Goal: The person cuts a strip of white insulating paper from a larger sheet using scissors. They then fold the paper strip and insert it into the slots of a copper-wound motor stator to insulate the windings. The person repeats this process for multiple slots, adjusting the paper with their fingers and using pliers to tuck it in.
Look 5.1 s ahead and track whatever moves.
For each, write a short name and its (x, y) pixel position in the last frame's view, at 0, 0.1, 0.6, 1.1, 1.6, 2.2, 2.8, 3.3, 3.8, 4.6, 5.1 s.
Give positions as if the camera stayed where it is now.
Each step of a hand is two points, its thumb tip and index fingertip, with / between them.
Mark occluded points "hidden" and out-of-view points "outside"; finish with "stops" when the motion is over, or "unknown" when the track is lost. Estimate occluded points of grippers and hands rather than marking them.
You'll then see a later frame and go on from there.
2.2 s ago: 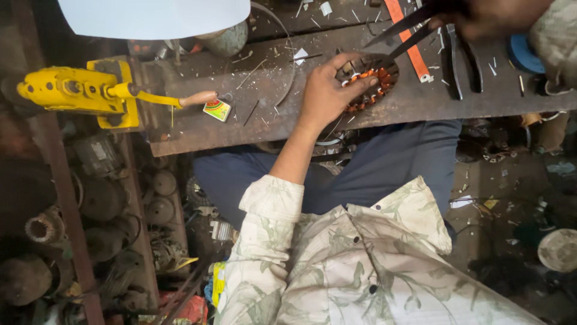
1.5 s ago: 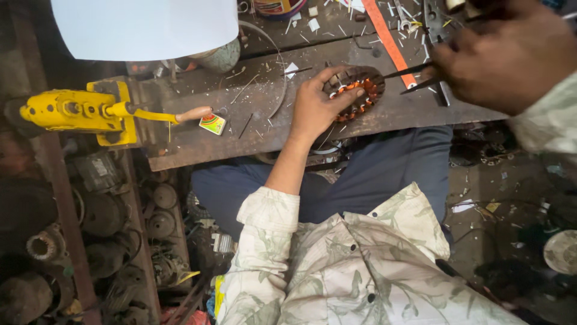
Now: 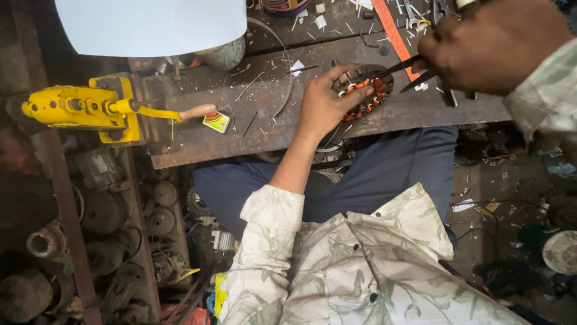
large metal scissors: (431, 63) (429, 60) (419, 41) (440, 52) (458, 125) (415, 69) (423, 75) stops
copper-wound motor stator: (364, 91) (363, 91) (364, 89) (362, 90) (357, 93) (355, 94) (354, 94) (331, 113) (327, 117) (332, 112) (331, 117)
left hand: (367, 91)/(358, 70) (368, 90)/(359, 69) (368, 90)/(358, 69) (366, 91)/(357, 69) (362, 95)/(350, 69) (359, 87)/(343, 74) (358, 96)/(342, 68) (329, 131)/(315, 110) (330, 132)/(317, 101) (328, 125)/(327, 99) (326, 127)/(318, 104)
right hand: (444, 64)/(452, 37) (439, 73)/(447, 43) (418, 46)/(420, 31) (442, 57)/(457, 35) (436, 117)/(458, 111) (401, 45)/(421, 37) (377, 76)/(371, 69) (334, 156)/(336, 130) (341, 127)/(342, 114) (344, 120)/(345, 113) (341, 127)/(344, 121)

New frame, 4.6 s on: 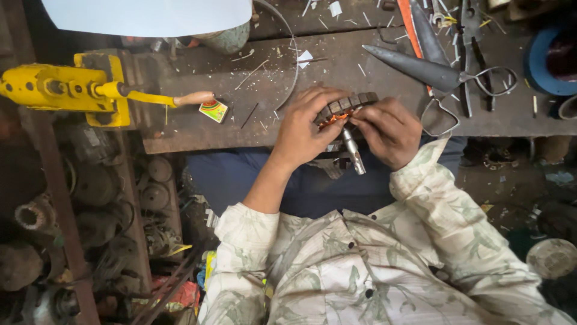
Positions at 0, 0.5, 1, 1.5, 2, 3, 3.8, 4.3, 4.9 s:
large metal scissors: (444, 78) (444, 78) (444, 78) (444, 78) (444, 73) (481, 104) (314, 147) stops
copper-wound motor stator: (346, 109) (346, 115) (343, 113) (356, 86) (351, 85) stops
long curled white paper strip: (297, 54) (297, 54) (297, 54) (297, 54) (297, 54) (283, 57) (315, 55) (320, 53) (314, 64)
left hand: (341, 122)/(343, 95) (338, 125)/(334, 100) (333, 119)/(330, 113) (347, 89)/(350, 63) (314, 69)/(305, 39) (269, 108)/(265, 97) (276, 113)/(271, 107) (280, 113)/(276, 107) (277, 117)/(269, 107)
right hand: (358, 119)/(360, 112) (354, 127)/(359, 121) (351, 126)/(351, 117) (368, 90)/(372, 75) (422, 87)/(429, 67) (473, 146)/(505, 114) (321, 188)/(313, 161) (319, 181)/(310, 156) (321, 183)/(317, 154)

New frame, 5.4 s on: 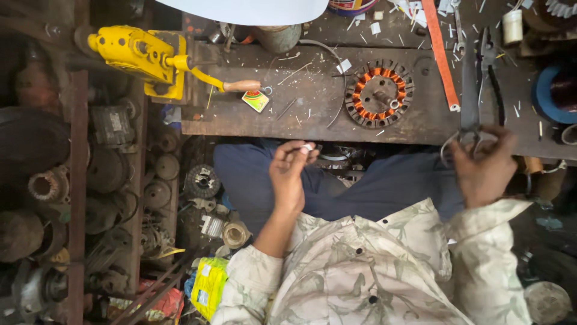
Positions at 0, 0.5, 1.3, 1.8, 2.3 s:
large metal scissors: (470, 117) (461, 86) (477, 89) stops
small white paper piece: (307, 148) (348, 149) (374, 177) (375, 176) (382, 172)
left hand: (305, 150)/(302, 143) (343, 154)/(339, 144) (367, 176)/(368, 172) (369, 177)/(367, 170) (378, 182)/(373, 165)
right hand: (449, 141)/(484, 133) (439, 130)/(454, 113) (380, 187)/(386, 179) (382, 186)/(387, 176) (393, 185)/(393, 174)

